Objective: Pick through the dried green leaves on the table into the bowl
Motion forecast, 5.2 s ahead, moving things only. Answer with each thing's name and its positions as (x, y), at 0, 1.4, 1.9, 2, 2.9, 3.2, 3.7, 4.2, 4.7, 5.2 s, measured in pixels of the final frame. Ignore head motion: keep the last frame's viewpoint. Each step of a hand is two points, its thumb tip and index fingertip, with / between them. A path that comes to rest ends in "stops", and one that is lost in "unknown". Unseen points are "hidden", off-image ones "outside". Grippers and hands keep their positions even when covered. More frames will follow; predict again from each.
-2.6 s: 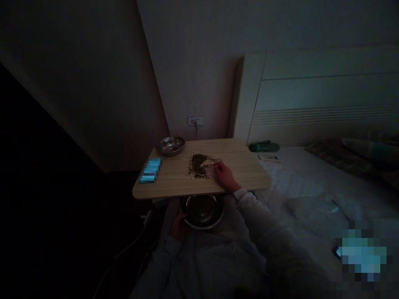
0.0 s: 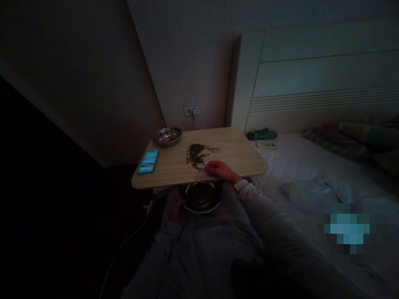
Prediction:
small clear plastic scraper: (201, 174) (212, 165) (208, 171) (206, 173) (202, 165) stops
right hand: (206, 171)/(206, 171) (217, 160)/(215, 162) (214, 167)/(212, 168) (213, 170)/(211, 171) (205, 162)/(204, 164) stops

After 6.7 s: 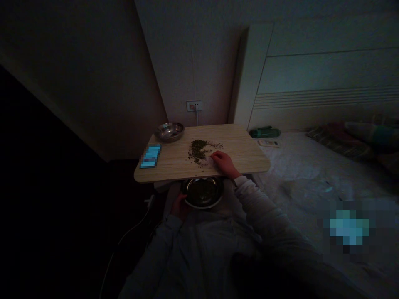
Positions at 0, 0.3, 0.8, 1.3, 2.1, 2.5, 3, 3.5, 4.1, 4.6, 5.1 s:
small clear plastic scraper: (208, 160) (209, 160) (210, 160) (208, 161) (206, 166) (206, 169) (208, 166) (207, 162) (204, 162) (203, 163) (202, 166)
right hand: (212, 157)/(210, 159) (214, 157)/(212, 158) (215, 157)/(213, 159) (212, 158)/(210, 161) (213, 161)/(210, 163) (211, 165)/(209, 167) (213, 162)/(212, 164) (212, 159)/(211, 162) (209, 159)/(208, 161) (207, 160)/(206, 162) (206, 162)/(205, 163)

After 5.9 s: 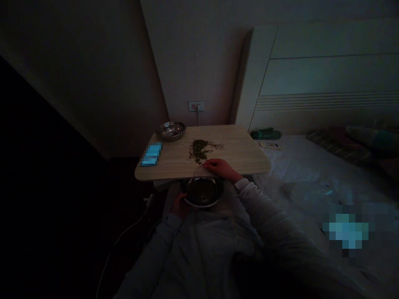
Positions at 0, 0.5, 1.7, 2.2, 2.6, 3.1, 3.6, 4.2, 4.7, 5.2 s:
small clear plastic scraper: (199, 170) (217, 157) (203, 162) (202, 158) (202, 154) (208, 160) (209, 163) (206, 160) (206, 161) (207, 155)
right hand: (204, 166)/(203, 167) (221, 150)/(221, 154) (211, 162)/(204, 161) (212, 160)/(204, 158) (211, 155)/(203, 153) (216, 159)/(210, 158) (217, 163)/(212, 161) (216, 161)/(210, 158) (214, 161)/(209, 159) (213, 157)/(208, 155)

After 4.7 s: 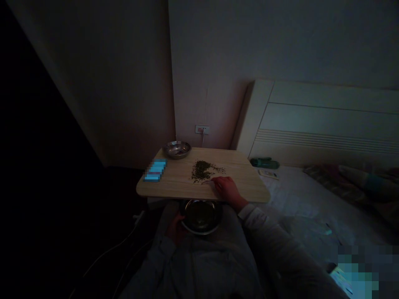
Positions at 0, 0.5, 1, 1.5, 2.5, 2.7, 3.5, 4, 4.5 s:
small clear plastic scraper: (207, 183) (209, 177) (204, 180) (202, 185) (205, 187) (214, 184) (222, 171) (224, 184) (223, 177)
right hand: (216, 184)/(211, 181) (214, 180)/(209, 178) (210, 183)/(206, 180) (213, 188)/(206, 186) (211, 185)/(210, 186) (221, 182)/(220, 183) (228, 170)/(227, 170) (233, 189)/(231, 188) (229, 179)/(226, 178)

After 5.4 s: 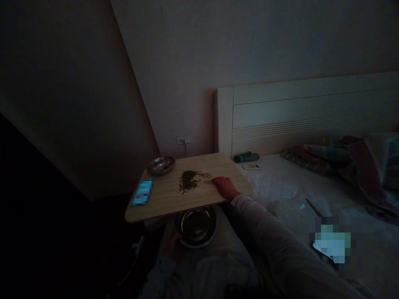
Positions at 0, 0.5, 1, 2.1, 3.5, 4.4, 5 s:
steel bowl with green leaves: (196, 226) (197, 232) (199, 232) hidden (194, 230) (188, 226) (190, 226)
small clear plastic scraper: (208, 181) (208, 182) (208, 182) (210, 182) (187, 185) (186, 192) (189, 192)
left hand: (184, 234)/(182, 227) (184, 246)/(182, 240) (186, 247)/(188, 235) unknown
right hand: (216, 184)/(211, 182) (216, 184)/(211, 182) (216, 184)/(211, 182) (217, 183)/(213, 180) (193, 186)/(191, 182) (194, 190)/(189, 187) (197, 192)/(193, 190)

